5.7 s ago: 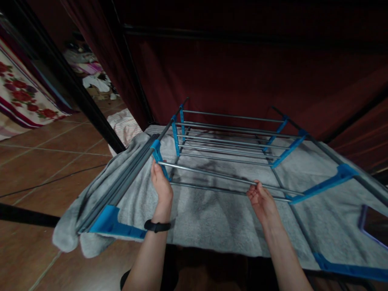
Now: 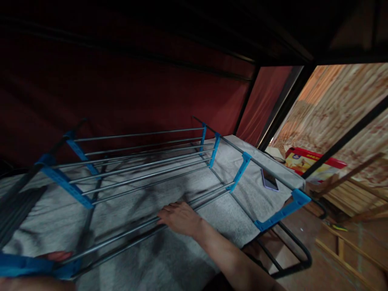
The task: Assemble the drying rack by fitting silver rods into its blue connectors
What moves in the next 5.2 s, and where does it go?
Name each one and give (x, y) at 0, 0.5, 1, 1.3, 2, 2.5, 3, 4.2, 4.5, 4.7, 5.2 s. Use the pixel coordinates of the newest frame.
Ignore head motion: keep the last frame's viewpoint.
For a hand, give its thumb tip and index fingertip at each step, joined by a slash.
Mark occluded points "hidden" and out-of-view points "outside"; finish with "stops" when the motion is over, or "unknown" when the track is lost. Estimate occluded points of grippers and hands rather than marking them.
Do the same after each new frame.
silver metal rod: (159, 218) (182, 207) stops
drying rack with blue connectors: hidden (158, 180) (158, 180) (158, 180) (160, 178) (162, 177) (161, 172) (166, 174) (167, 177) stops
silver metal rod: (142, 151) (142, 151) (142, 151) (142, 151) (161, 144) (162, 144) hidden (160, 145) (165, 146) stops
right hand: (156, 225)/(161, 220) (175, 201)/(172, 196) (217, 166)/(214, 161) (220, 164)/(218, 160) (219, 163)/(216, 161) (216, 163)/(218, 155) (216, 149)/(218, 142) (213, 146)/(212, 140) (214, 151)/(215, 147) (205, 153)/(205, 150) (187, 145)/(189, 149)

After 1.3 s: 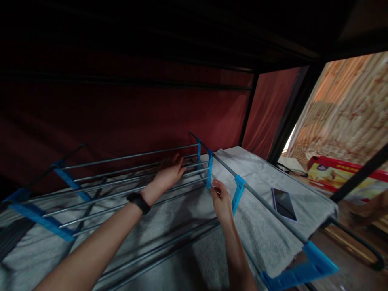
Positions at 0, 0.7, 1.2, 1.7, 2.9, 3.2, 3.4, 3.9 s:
silver metal rod: (130, 176) (136, 173) (139, 172) hidden (133, 175) (141, 175) (143, 175) (145, 175)
left hand: (184, 168)/(185, 160) (206, 158)/(208, 159) (206, 160)/(208, 161) unknown
right hand: (213, 188)/(213, 182) (213, 187)/(211, 182) (210, 187)/(214, 176) (211, 169)/(214, 160) (208, 165)/(207, 157) (209, 171)/(212, 165) (196, 174)/(198, 171) (175, 167)/(179, 170)

